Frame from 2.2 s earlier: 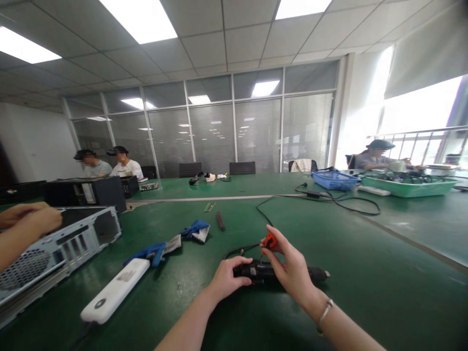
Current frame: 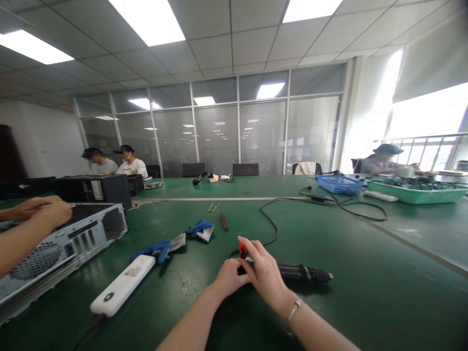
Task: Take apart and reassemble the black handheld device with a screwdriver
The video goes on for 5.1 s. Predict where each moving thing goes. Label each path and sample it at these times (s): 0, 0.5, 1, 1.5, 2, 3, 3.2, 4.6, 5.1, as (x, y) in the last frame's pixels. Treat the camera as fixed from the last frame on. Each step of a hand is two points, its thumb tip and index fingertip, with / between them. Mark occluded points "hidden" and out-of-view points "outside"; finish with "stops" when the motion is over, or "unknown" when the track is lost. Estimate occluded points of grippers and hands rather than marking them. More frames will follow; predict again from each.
orange-handled screwdriver: (244, 253) (243, 250) (242, 252) (243, 249) (244, 250) (270, 238) (268, 242) (268, 238) (262, 244)
black plastic casing cover: (280, 270) (278, 269) (277, 270) (279, 269) (279, 269) (269, 267) stops
left hand: (251, 276)/(250, 276) (249, 275)/(249, 275) (249, 275)/(251, 275) (250, 275)/(250, 274) (251, 275)/(251, 274) (256, 278)/(256, 269) (256, 277)/(257, 268) (256, 278)/(256, 263) (256, 278)/(256, 263)
right hand: (247, 258)/(237, 238) (247, 256)/(238, 236) (247, 260)/(237, 239) (248, 257)/(239, 239) (247, 256)/(240, 238) (269, 245)/(269, 224) (268, 248)/(265, 228) (267, 243)/(267, 224) (262, 248)/(258, 227)

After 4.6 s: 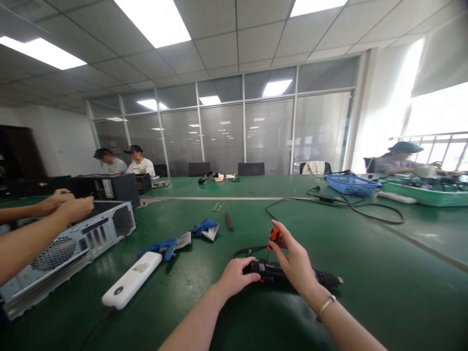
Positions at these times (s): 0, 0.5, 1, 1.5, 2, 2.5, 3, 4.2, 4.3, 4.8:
orange-handled screwdriver: (274, 238) (267, 243) (271, 242) (273, 241) (278, 254) (271, 253) (271, 254) (275, 255) (274, 255) (281, 252)
right hand: (272, 243)/(273, 223) (267, 247)/(263, 227) (269, 246)/(268, 224) (271, 248)/(271, 228) (277, 262)/(279, 243) (272, 264)/(268, 242) (273, 260)/(266, 244) (272, 263)/(271, 239) (273, 261)/(271, 238) (277, 254)/(278, 233)

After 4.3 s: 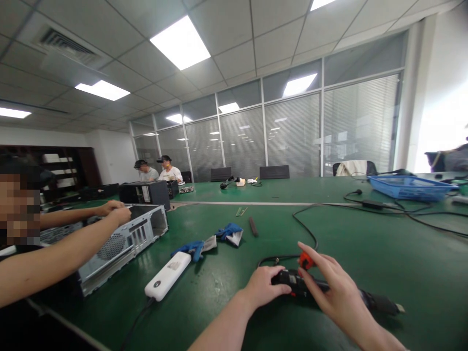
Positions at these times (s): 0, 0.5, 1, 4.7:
orange-handled screwdriver: (306, 263) (312, 261) (319, 341) (325, 344)
black corded handheld device: (331, 292) (329, 288) (328, 286) outside
black plastic casing cover: (312, 285) (307, 281) (311, 279) outside
left hand: (293, 292)/(292, 278) (292, 290)/(291, 272) (290, 298)/(286, 265) (280, 276)/(280, 267)
right hand: (305, 270)/(301, 244) (310, 263)/(309, 240) outside/(293, 323) outside

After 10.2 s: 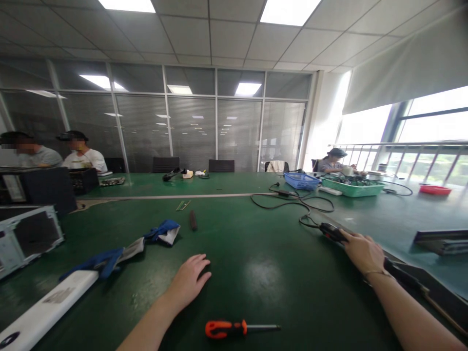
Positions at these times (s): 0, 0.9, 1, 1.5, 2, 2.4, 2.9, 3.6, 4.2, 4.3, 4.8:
black plastic casing cover: (340, 236) (340, 236) (340, 237) (341, 238) (337, 238) (349, 247) (326, 235) (319, 227) (320, 247) (322, 249) (281, 242)
right hand: (344, 240)/(339, 230) (345, 241)/(340, 232) (344, 241)/(341, 233) (339, 243)/(340, 232) (341, 238)/(341, 232) (309, 229)/(311, 218) (323, 236)/(316, 226) (315, 229)/(313, 219) (320, 251)/(323, 239) (327, 254)/(327, 246) (284, 244)/(283, 239)

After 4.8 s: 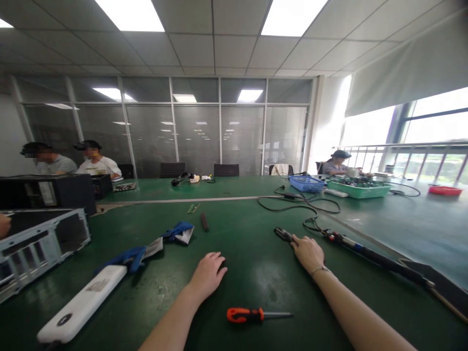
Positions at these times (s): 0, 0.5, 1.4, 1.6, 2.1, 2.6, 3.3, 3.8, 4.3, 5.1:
black corded handheld device: (368, 254) (368, 254) (371, 254) (366, 251) (301, 236) (256, 253) (258, 260) (258, 257) (253, 255) (249, 259)
black plastic casing cover: (291, 240) (242, 270) (251, 272) (252, 273) (256, 275) (254, 279) (255, 283) (253, 278) (248, 254) (245, 256)
left hand: (226, 268)/(227, 259) (232, 280)/(231, 255) (236, 285)/(236, 270) (237, 284)/(235, 269) (241, 293)/(238, 275) (241, 297)/(238, 275) (241, 304)/(238, 279) (241, 303)/(237, 280) (233, 267)/(233, 250) (224, 265)/(230, 252)
right hand: (293, 242)/(292, 238) (249, 274)/(240, 263) (366, 252)/(374, 248) (365, 252)/(366, 247) (303, 239)/(301, 232) (256, 255)/(250, 246) (261, 263)/(254, 253) (266, 277)/(263, 271) (264, 259)/(256, 247) (259, 262)/(252, 252)

